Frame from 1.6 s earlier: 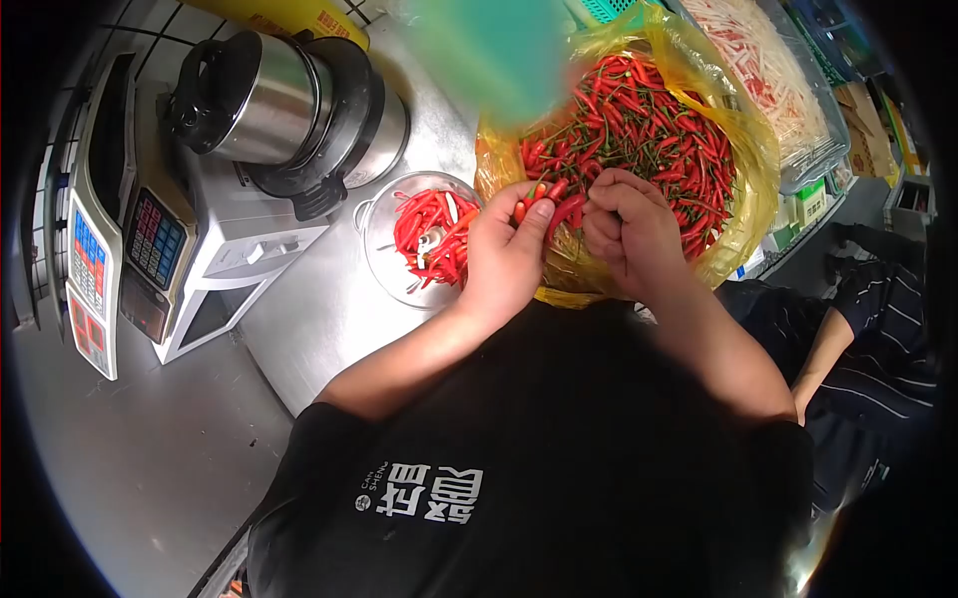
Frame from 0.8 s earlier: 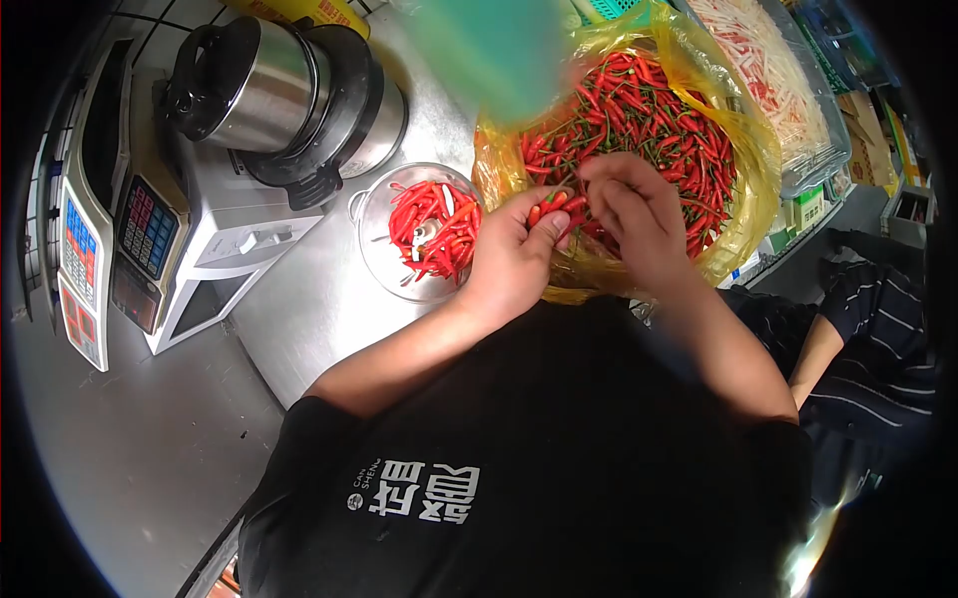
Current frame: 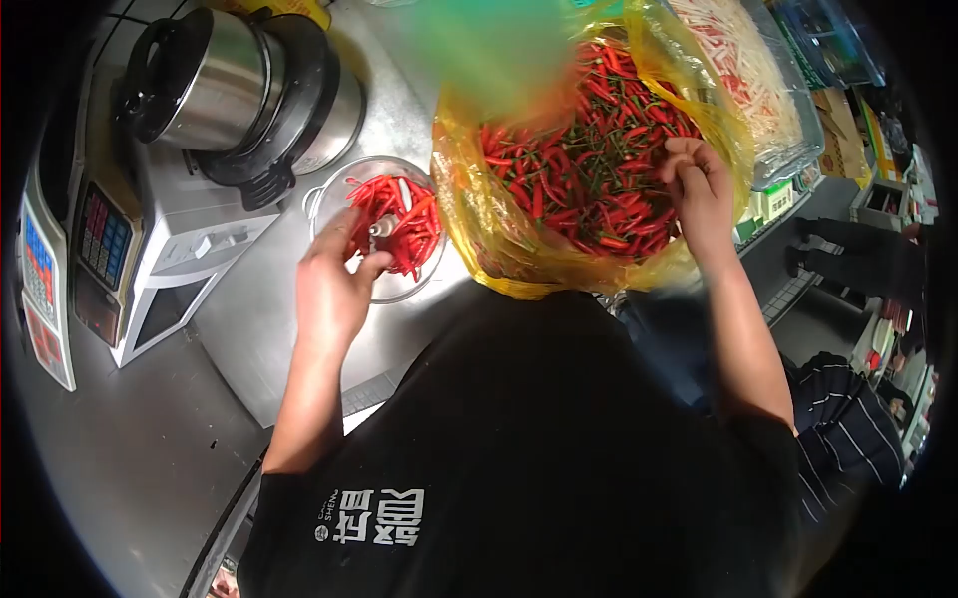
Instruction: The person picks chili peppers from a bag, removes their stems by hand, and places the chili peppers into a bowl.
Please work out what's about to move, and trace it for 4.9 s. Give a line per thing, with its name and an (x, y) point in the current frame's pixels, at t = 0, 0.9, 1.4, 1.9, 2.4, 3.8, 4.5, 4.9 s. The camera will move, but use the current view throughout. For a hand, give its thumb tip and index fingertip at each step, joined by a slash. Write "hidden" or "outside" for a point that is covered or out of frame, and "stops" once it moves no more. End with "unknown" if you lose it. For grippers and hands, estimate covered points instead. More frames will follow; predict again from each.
single red chili pepper: hidden (509, 277) (469, 281) hidden hidden hidden hidden hidden
handful of red chili peppers: hidden hidden hidden hidden hidden (677, 134) (650, 148) (591, 169)
left hand: (377, 249)/(355, 209) (474, 279)/(478, 259) (474, 298)/(460, 292) (355, 256)/(334, 225) (501, 256)/(501, 253) (357, 227)/(337, 198) (537, 225)/(533, 214) (622, 156)/(615, 164)
right hand: (677, 157)/(665, 155) (529, 285)/(531, 273) (510, 278)/(516, 274) (686, 135)/(680, 137) (664, 128)/(676, 131) (668, 124)/(698, 128) (636, 163)/(630, 153) (592, 201)/(597, 180)

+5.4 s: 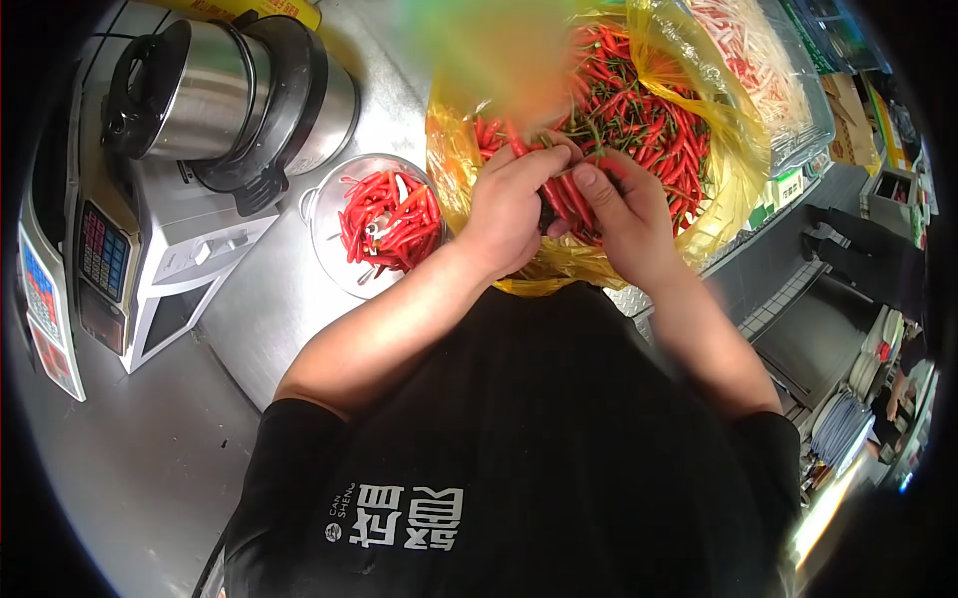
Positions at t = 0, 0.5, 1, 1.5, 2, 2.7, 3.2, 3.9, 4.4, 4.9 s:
handful of red chili peppers: (566, 194) (555, 176) (589, 201) (534, 175) (576, 205) (536, 221) (522, 199) (554, 188) (540, 190) (538, 193)
left hand: (555, 147)/(577, 153) (566, 162)/(574, 158) (584, 198)/(591, 171) (551, 181)/(552, 157) (599, 232)/(601, 202) (567, 195)/(574, 211) (549, 191)/(552, 187) (572, 207)/(566, 183) (570, 200)/(562, 185) (571, 212)/(566, 186)
right hand: (570, 174)/(575, 194) (594, 126)/(567, 164) (597, 138)/(592, 178) (653, 143)/(666, 201) (656, 146)/(670, 213) (606, 215)/(584, 183) (611, 189)/(605, 187) (598, 163)/(568, 184) (576, 167)/(569, 178) (611, 166)/(610, 173)

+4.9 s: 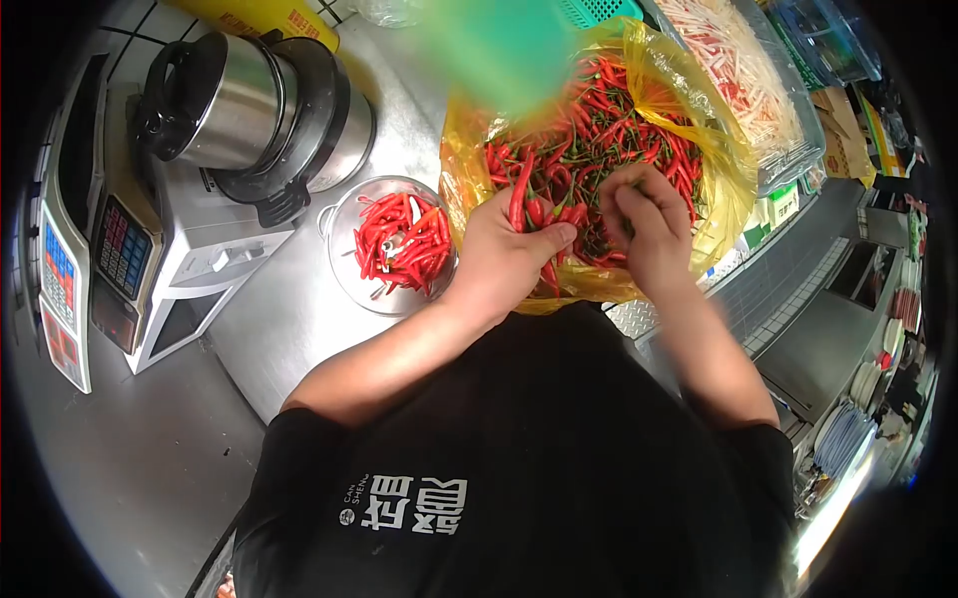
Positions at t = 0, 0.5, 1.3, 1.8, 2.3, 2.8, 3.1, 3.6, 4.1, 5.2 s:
handful of red chili peppers: (543, 214) (551, 222) (557, 234) (585, 265) (576, 232) (619, 257) (607, 250) (607, 248) (607, 246) (396, 279)
bunch of green chili stems: (627, 224) hidden hidden hidden hidden hidden hidden hidden (689, 258) (484, 263)
left hand: (573, 231)/(568, 208) (578, 234)/(572, 221) (578, 240)/(582, 225) (611, 255)/(619, 242) (595, 241)/(600, 224) (630, 268)/(631, 241) (615, 275)/(587, 255) (597, 250)/(577, 238) (620, 257)/(612, 247) (415, 288)/(407, 277)
right hand: (608, 189)/(608, 195) (584, 231)/(587, 220) (617, 254)/(625, 252) (624, 287)/(637, 276) (649, 231)/(639, 236) (657, 278)/(637, 253) (617, 261)/(612, 244) (586, 237)/(606, 231) (678, 219)/(673, 230) (474, 236)/(463, 244)

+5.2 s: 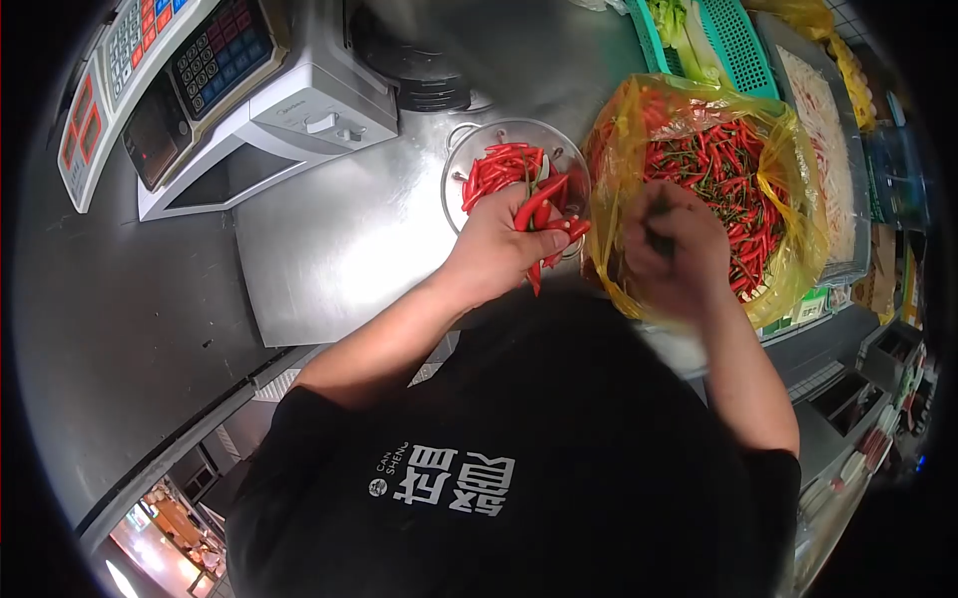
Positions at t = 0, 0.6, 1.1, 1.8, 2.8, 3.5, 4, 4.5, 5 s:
handful of red chili peppers: (545, 220) (525, 203) (519, 190) (503, 203) (494, 194) (494, 202) (478, 199) (483, 199) (526, 220)
bunch of green chili stems: (659, 239) hidden hidden (571, 195) (575, 202) (578, 213) (619, 211) (637, 250) (579, 211)
left hand: (561, 236)/(557, 223) (541, 206)/(543, 197) (536, 195)/(532, 180) (522, 214)/(507, 199) (511, 192)/(508, 177) (526, 214)/(523, 171) (509, 207)/(505, 186) (505, 199)/(513, 181) (558, 248)/(556, 180)
right hand: (658, 213)/(648, 215) (566, 254)/(551, 218) (560, 230)/(551, 208) (538, 187)/(550, 192) (548, 169)/(532, 168) (554, 178)/(539, 179) (601, 178)/(580, 175) (622, 225)/(604, 214) (546, 204)/(535, 219)

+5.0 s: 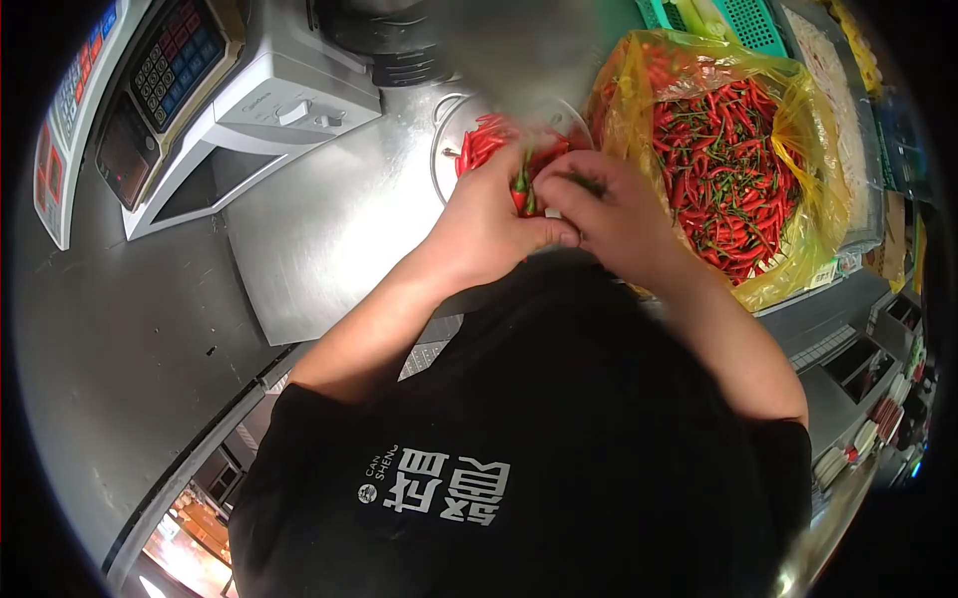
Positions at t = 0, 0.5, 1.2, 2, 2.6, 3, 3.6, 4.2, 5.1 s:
handful of red chili peppers: (525, 197) (556, 210) (564, 242) (555, 216) (538, 217) (505, 165) hidden hidden hidden
bunch of green chili stems: (585, 184) (628, 187) (611, 212) (595, 193) hidden hidden (771, 387) hidden hidden
left hand: (564, 227)/(556, 150) (578, 229)/(588, 171) (590, 259)/(603, 203) (573, 232)/(568, 213) (549, 231)/(537, 211) (511, 195)/(495, 160) (751, 322)/(762, 300) (780, 412)/(779, 412) (685, 431)/(677, 424)
right hand: (546, 179)/(535, 196) (598, 187)/(595, 192) (587, 224)/(577, 215) (574, 183)/(592, 180) (555, 203)/(564, 189) (642, 127)/(651, 141) (793, 356)/(784, 370) (723, 516)/(712, 501) (687, 418)/(680, 413)

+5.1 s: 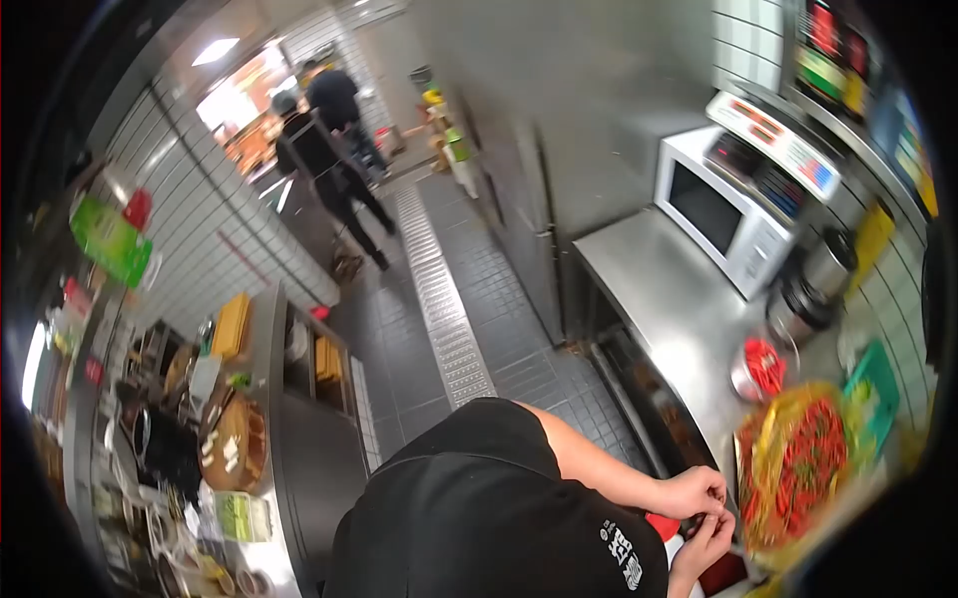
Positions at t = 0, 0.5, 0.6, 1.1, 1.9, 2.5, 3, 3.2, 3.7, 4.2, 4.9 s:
left hand: (717, 511)/(716, 505) (652, 390)/(646, 393) (646, 386)/(640, 389) (612, 411)/(610, 414) (771, 497)/(770, 495) (783, 492)/(784, 488) (781, 490)/(779, 490) (782, 489)/(781, 489) (779, 493)/(777, 492) (781, 491)/(779, 491) (818, 472)/(816, 478)
right hand: (717, 513)/(709, 514) (637, 385)/(645, 376) (634, 386)/(640, 378) (559, 566)/(560, 570) (620, 560)/(614, 559) (787, 584)/(790, 579) unknown

